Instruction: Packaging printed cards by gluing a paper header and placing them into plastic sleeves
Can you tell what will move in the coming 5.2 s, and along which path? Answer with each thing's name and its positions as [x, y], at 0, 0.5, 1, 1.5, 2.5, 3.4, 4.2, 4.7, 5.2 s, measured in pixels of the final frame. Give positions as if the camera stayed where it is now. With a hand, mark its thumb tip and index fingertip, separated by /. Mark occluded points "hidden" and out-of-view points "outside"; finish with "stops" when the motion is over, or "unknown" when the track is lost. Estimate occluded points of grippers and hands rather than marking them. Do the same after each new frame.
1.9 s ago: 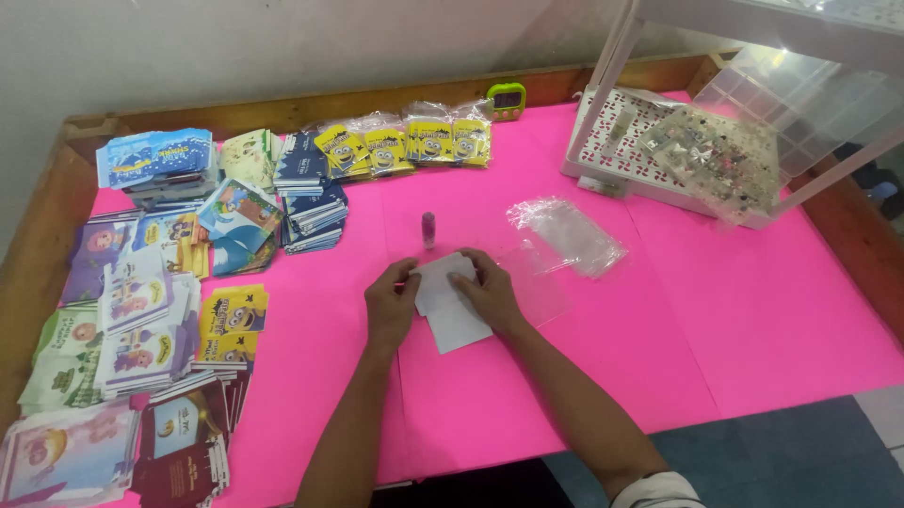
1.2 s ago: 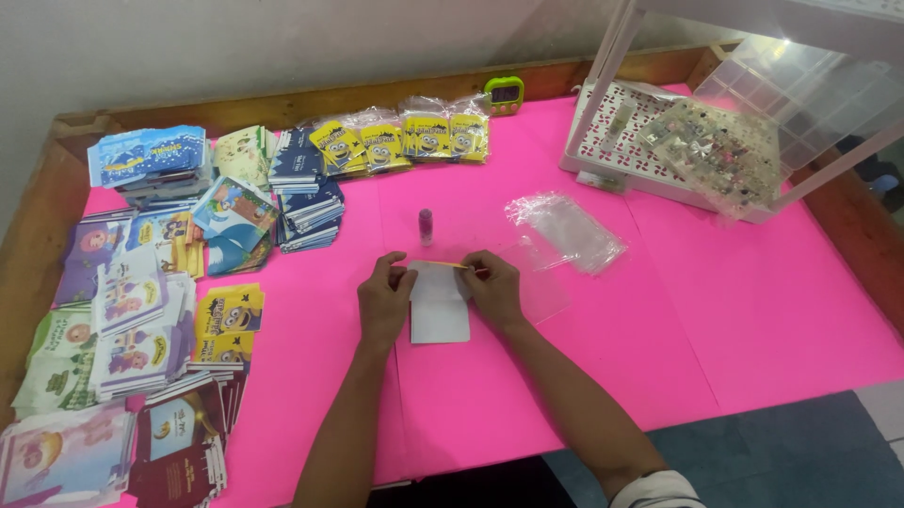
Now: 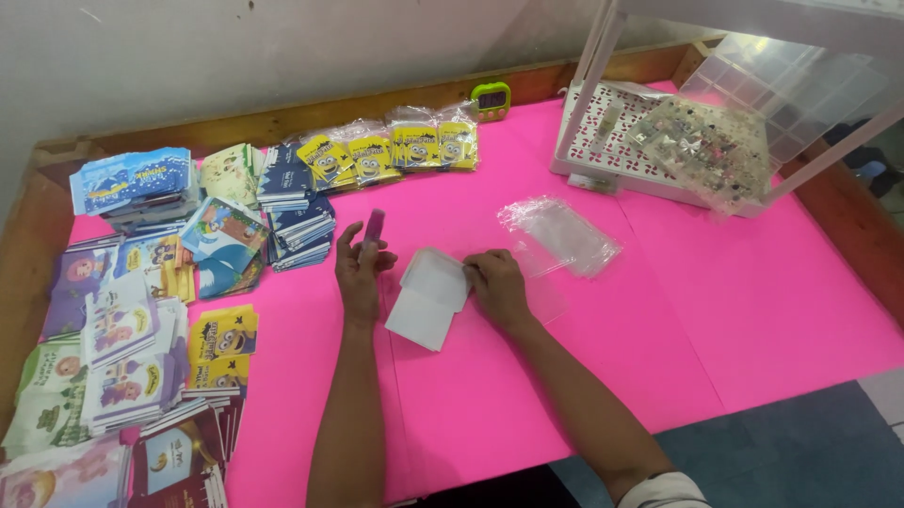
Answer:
purple glue stick: [371, 236] [393, 246] [222, 278] [163, 289] [400, 256] [409, 276] [414, 264] [432, 264] [410, 282]
yellow Minion card with white back: [428, 299] [423, 300] [432, 305] [431, 303] [435, 310] [436, 310] [443, 320] stops
yellow Minion card with white back: hidden [422, 297] [264, 325] [160, 334] [170, 357] stops
left hand: [371, 243]/[362, 224] [418, 267]/[393, 233] [260, 301]/[220, 266] [150, 313]/[144, 290] [409, 263]/[396, 236] [410, 288]/[419, 258] [422, 274]/[413, 250] [435, 272]/[436, 247] [417, 292]/[420, 267]
right hand: [470, 267]/[465, 263] [470, 269]/[463, 264] [472, 275]/[464, 265] [470, 274]/[462, 263] [468, 275]/[459, 264] [468, 275]/[463, 271] [448, 302]/[441, 300] [440, 315]/[440, 305] [440, 315]/[442, 301]

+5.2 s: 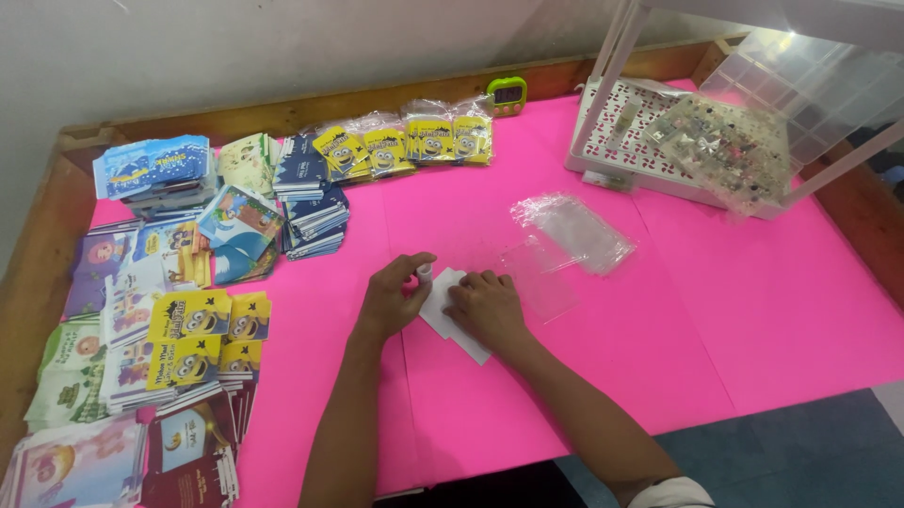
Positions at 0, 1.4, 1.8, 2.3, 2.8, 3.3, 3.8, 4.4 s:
purple glue stick: [422, 274] [412, 253] [419, 245] stops
left hand: [429, 284]/[433, 259] [423, 264]/[404, 228] [422, 257]/[399, 226] [432, 288]/[424, 286] [432, 286]/[431, 287] [431, 292]/[436, 282] [427, 289]/[438, 265] [427, 290]/[443, 276]
right hand: [451, 307]/[453, 294] [450, 302]/[453, 267] [475, 275]/[473, 270] [479, 272]/[478, 267] [477, 275]/[477, 270] [478, 275]/[473, 268] [476, 286]/[468, 283] [435, 320]/[459, 275]

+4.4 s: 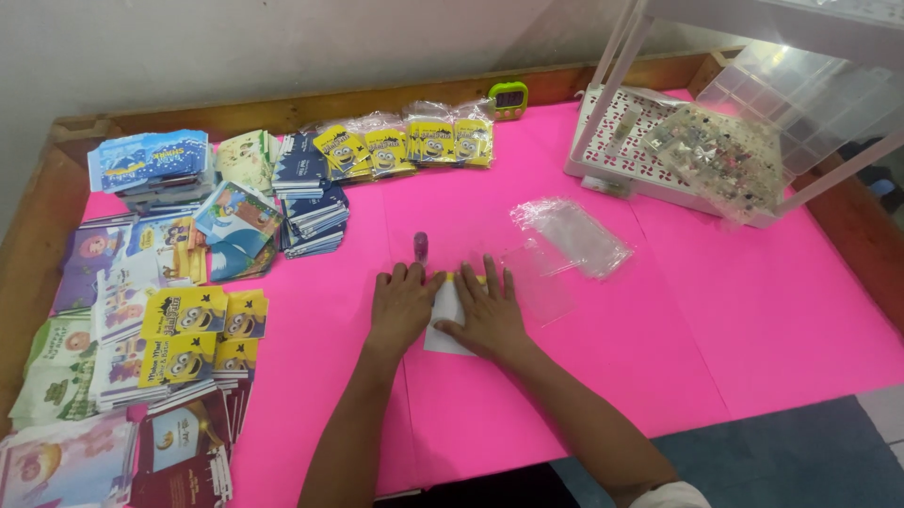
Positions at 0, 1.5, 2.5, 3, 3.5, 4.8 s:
yellow Minion card with white back: [452, 313] [449, 311] [455, 304] [458, 292] [457, 292] [476, 271]
left hand: [427, 292]/[443, 278] [425, 299]/[447, 288] [434, 320]/[438, 308] [435, 296]/[435, 275] [436, 294]/[443, 275] [443, 275]/[434, 290]
right hand: [435, 322]/[459, 277] [450, 350]/[447, 287] [473, 300]/[456, 282] [463, 286]/[469, 254] [471, 298]/[465, 264] [489, 269]/[487, 272]

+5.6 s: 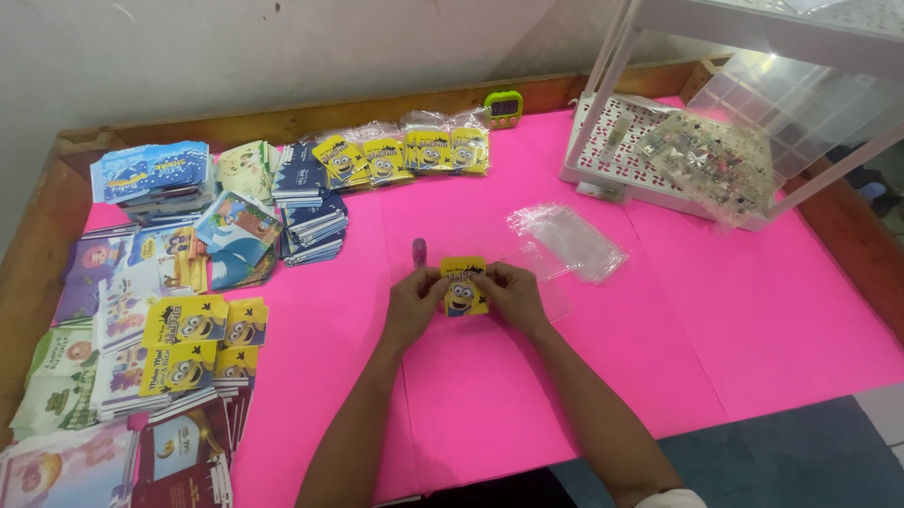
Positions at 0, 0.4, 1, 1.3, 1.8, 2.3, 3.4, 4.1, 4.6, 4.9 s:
yellow Minion card with white back: [463, 286] [463, 288] [466, 300] [467, 300] [467, 300] [462, 299] [452, 266] [453, 272] stops
clear plastic sleeve: [544, 289] [544, 289] [537, 291] [536, 291] [518, 291] [477, 306] [499, 326] stops
left hand: [450, 280]/[452, 281] [459, 289]/[455, 278] [453, 300]/[462, 296] [454, 300]/[464, 298] [457, 300]/[465, 296] [459, 293]/[459, 295] [446, 285]/[421, 242] [447, 285]/[431, 242] [451, 288]/[433, 240] [452, 292]/[433, 245]
right hand: [469, 278]/[469, 282] [469, 279]/[469, 283] [519, 270]/[524, 267] [520, 267]/[523, 266] [495, 263]/[499, 262] [466, 291]/[479, 250] [477, 305]/[483, 292] [478, 295]/[479, 272] [480, 301]/[478, 277] [485, 302]/[479, 277]

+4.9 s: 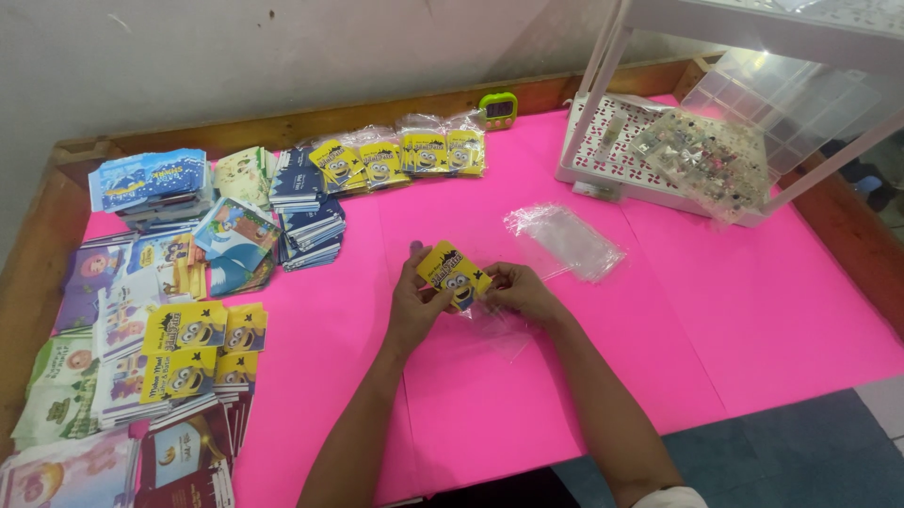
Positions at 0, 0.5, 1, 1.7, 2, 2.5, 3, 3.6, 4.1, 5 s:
yellow Minion card with white back: [453, 275] [450, 283] [449, 280] [445, 278] [449, 279] [454, 287] [454, 297] [459, 302] [459, 289] [461, 291]
left hand: [450, 293]/[430, 247] [449, 291]/[425, 249] [445, 288]/[416, 246] [447, 287]/[412, 243] [449, 288]/[415, 243] [446, 290]/[443, 258] [455, 296]/[450, 286] [467, 307]/[468, 296] [464, 301]/[458, 284] [458, 288]/[456, 284]

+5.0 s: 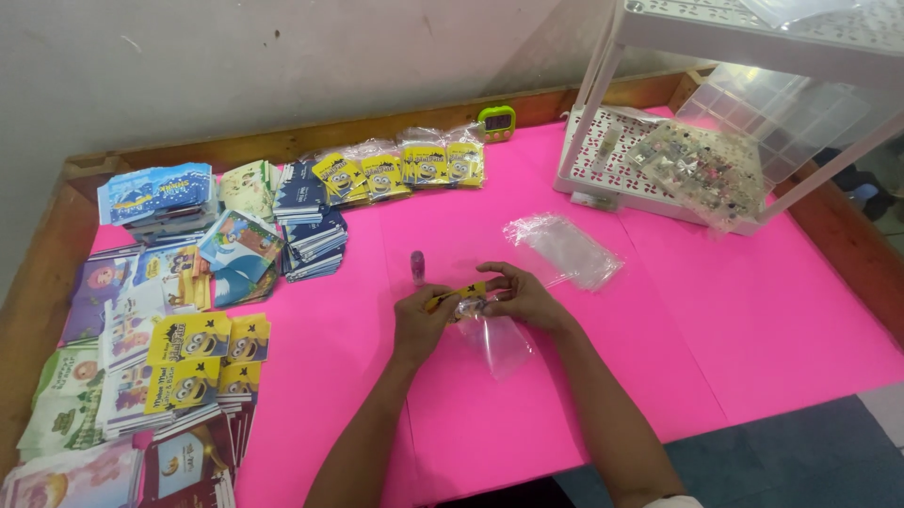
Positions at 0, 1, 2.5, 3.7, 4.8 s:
yellow Minion card with white back: [460, 301] [462, 314] [463, 325] [480, 293] [486, 317]
clear plastic sleeve: [497, 337] [504, 333] [504, 327] [486, 305] [485, 311]
left hand: [458, 297]/[455, 293] [460, 304]/[457, 299] [466, 313]/[467, 310] [458, 303]/[455, 274] [458, 298]/[456, 292]
right hand: [485, 317]/[478, 270] [491, 316]/[482, 277] [483, 322]/[473, 298] [490, 286]/[490, 258] [484, 317]/[470, 290]

